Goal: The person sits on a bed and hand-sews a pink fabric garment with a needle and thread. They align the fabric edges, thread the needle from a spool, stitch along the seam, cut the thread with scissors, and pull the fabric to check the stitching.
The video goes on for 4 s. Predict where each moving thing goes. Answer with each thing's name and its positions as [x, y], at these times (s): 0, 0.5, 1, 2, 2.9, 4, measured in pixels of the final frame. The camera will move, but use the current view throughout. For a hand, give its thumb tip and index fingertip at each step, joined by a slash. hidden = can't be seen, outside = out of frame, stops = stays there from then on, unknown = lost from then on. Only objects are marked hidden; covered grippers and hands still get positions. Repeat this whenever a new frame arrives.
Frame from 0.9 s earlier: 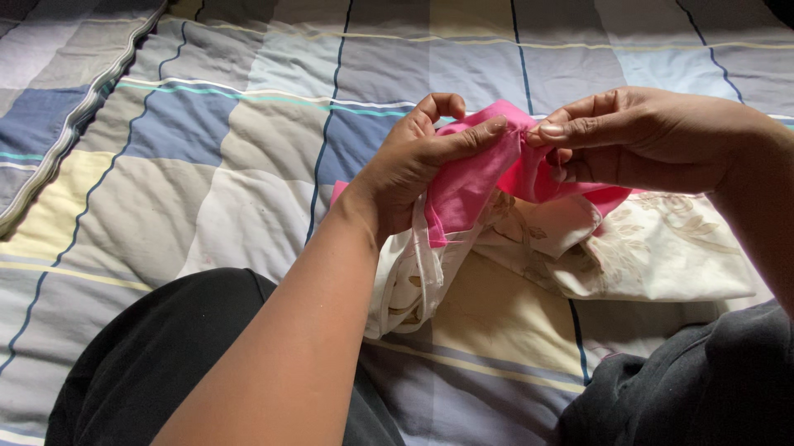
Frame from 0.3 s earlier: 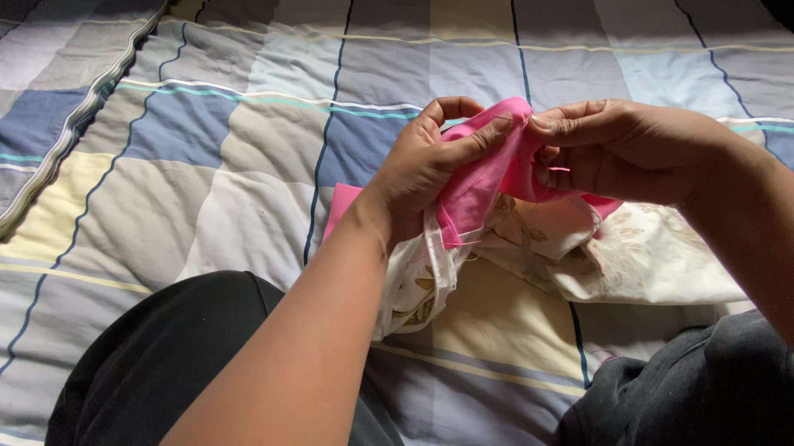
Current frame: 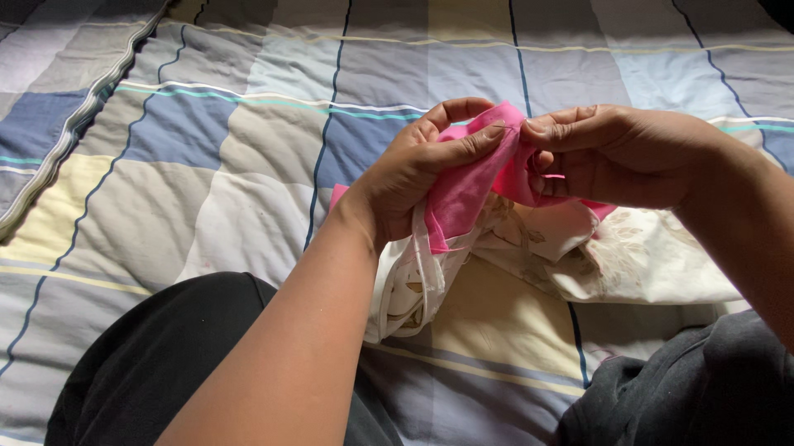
pink and white floral fabric garment: [464, 195] [461, 189] [452, 189] [442, 177] stops
sewing needle with pink thread: [521, 126] [512, 120] [488, 125] [567, 41] [513, 116] [524, 257]
left hand: [489, 132]/[493, 109] [487, 123]/[479, 106] [468, 127]/[451, 112] [449, 118]/[432, 111] [446, 115]/[426, 107] [449, 111]/[427, 101]
right hand: [537, 126]/[514, 144] [525, 114]/[517, 135] [501, 147]/[495, 117] [581, 41]/[568, 51] [522, 116]/[492, 155] [542, 268]/[549, 270]

